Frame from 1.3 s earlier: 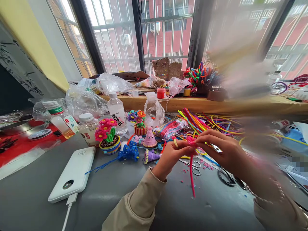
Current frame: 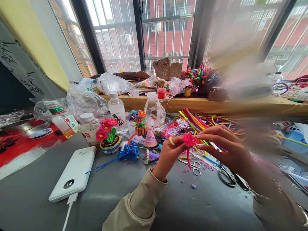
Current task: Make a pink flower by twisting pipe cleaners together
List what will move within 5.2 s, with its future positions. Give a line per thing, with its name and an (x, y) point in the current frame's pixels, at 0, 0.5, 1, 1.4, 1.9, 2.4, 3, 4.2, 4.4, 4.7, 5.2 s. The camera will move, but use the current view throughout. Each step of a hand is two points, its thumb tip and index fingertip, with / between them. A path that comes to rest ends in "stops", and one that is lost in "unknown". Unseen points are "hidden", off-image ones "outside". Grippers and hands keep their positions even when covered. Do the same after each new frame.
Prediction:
pink pipe cleaner flower: (189, 140) (192, 142) (191, 142) (190, 141) (191, 143) (191, 142) (192, 144) (196, 145) (197, 146) (200, 151) (193, 139)
left hand: (190, 143)/(193, 143) (196, 150)/(197, 151) (195, 148)/(195, 149) (194, 147)/(196, 148) (194, 148)/(196, 151) (194, 148)/(196, 148) (198, 151)/(199, 154) (197, 151)/(200, 152) (195, 149)/(200, 148) (197, 152)/(203, 152) (190, 143)/(192, 145)
right hand: (200, 149)/(196, 140) (201, 147)/(197, 145) (195, 149)/(193, 144) (194, 147)/(191, 143) (196, 150)/(192, 146) (194, 150)/(190, 143) (199, 151)/(192, 148) (205, 152)/(203, 152) (208, 143)/(203, 138) (202, 149)/(200, 153) (206, 142)/(202, 135)

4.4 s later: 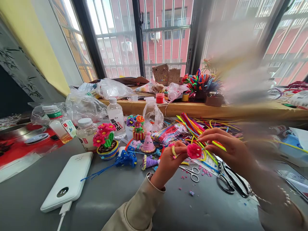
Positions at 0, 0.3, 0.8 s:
pink pipe cleaner flower: (194, 151) (197, 156) (190, 144)
left hand: (192, 154)/(197, 154) (194, 157)/(200, 158) (188, 148)/(189, 151)
right hand: (205, 149)/(199, 143) (199, 155)/(198, 158) (203, 148)/(198, 140)

